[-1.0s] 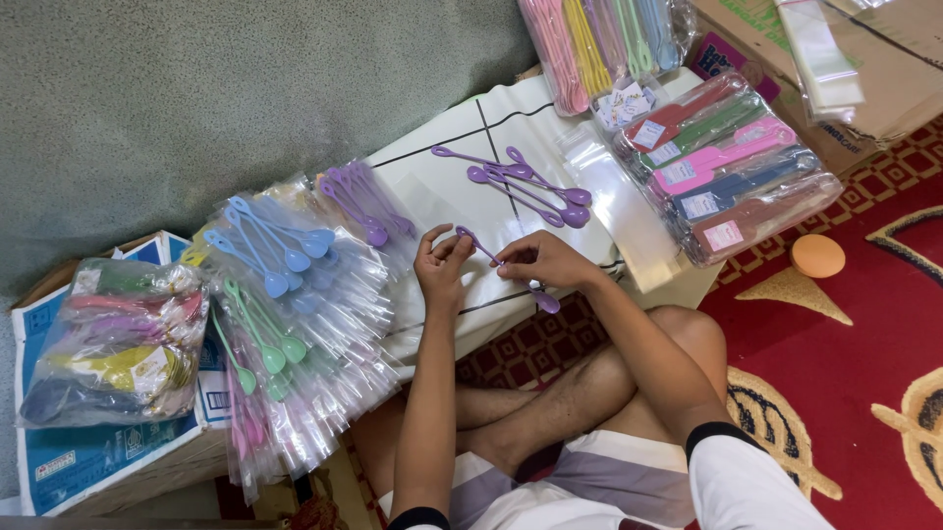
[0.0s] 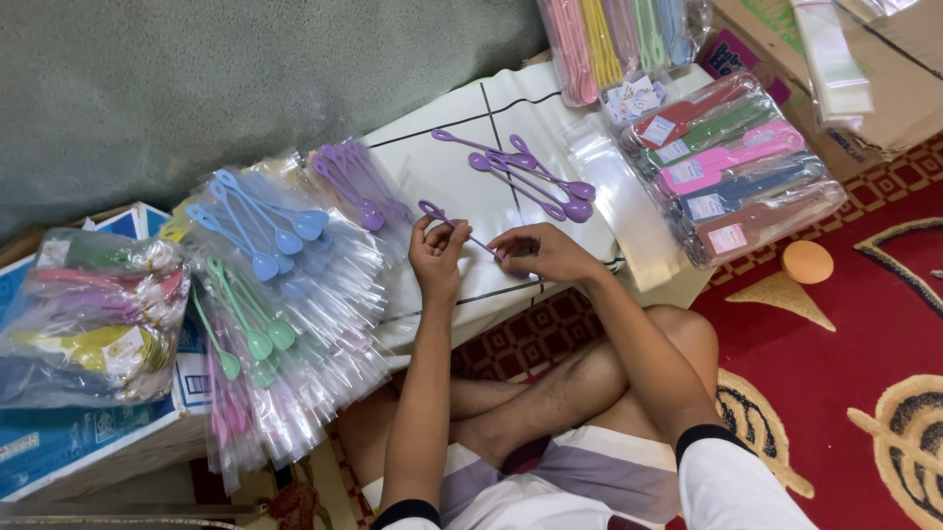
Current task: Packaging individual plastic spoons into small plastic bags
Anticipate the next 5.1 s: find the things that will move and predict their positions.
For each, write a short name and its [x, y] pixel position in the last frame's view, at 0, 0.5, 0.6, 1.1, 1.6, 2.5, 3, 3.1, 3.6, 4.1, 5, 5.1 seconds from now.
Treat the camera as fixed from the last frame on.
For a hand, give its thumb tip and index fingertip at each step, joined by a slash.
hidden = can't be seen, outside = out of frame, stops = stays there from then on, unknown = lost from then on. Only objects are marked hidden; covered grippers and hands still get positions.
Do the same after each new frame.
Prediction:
purple long-handled plastic spoon: [476, 241] [470, 229] [474, 223] [456, 201] [439, 203] [408, 204] [406, 203] [404, 204] [405, 204] [418, 205] [425, 200] [438, 197]
small clear plastic bag: [413, 199] [420, 197] [432, 196] [438, 187] [433, 201] [408, 204] [406, 203] [404, 204] [405, 204] [418, 205] [425, 200] [438, 197]
left hand: [466, 225]/[441, 213] [478, 225]/[455, 212] [486, 231]/[464, 214] [479, 227]/[461, 214] [476, 227]/[458, 216] [476, 226]/[455, 213] [473, 227]/[462, 215] [465, 224]/[462, 217] [473, 226]/[473, 223] [478, 227]/[481, 226] [483, 229]/[473, 218] [492, 235]/[481, 223]
right hand: [502, 268]/[489, 251] [496, 259]/[494, 247] [492, 258]/[492, 246] [486, 237]/[494, 216] [494, 230]/[503, 217] [482, 261]/[471, 219] [482, 264]/[468, 223] [481, 264]/[469, 223] [481, 267]/[467, 223] [496, 237]/[479, 223] [506, 232]/[523, 214] [505, 227]/[509, 210]

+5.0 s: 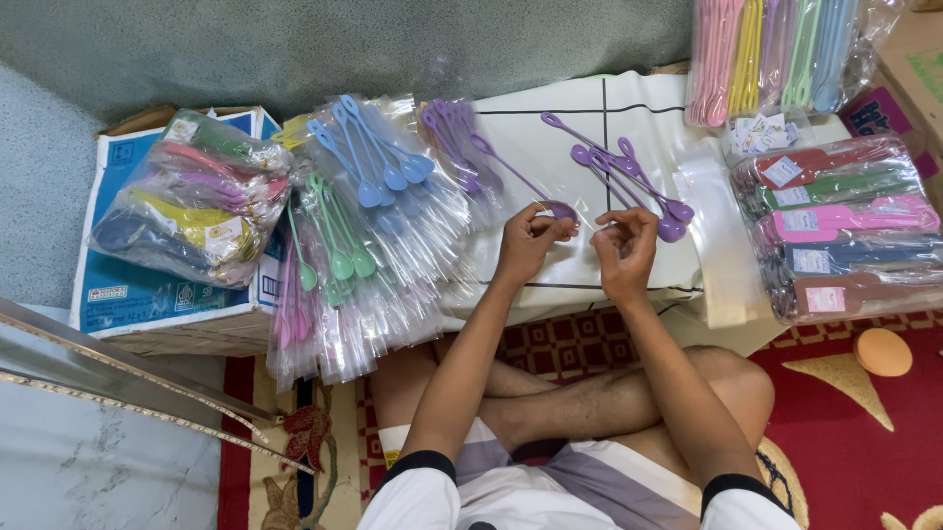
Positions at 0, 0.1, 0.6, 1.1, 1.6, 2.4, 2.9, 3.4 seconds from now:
purple long-handled plastic spoon: [522, 177] [536, 177] [549, 153] [458, 155] [464, 145] stops
small clear plastic bag: [522, 177] [536, 177] [549, 150] [458, 155] [467, 150] stops
small clear plastic bag: hidden hidden hidden hidden hidden [726, 231] [724, 209] [699, 204]
left hand: [573, 220]/[565, 207] [581, 228]/[571, 214] [566, 216]/[569, 205] [553, 230]/[553, 213] [566, 218]/[566, 204] stops
right hand: [598, 229]/[620, 216] [596, 224]/[606, 208] [600, 198]/[599, 184] [487, 192]/[486, 162] [582, 187]/[588, 164] [706, 202]/[713, 181] [718, 191]/[713, 179] [677, 188]/[669, 188]

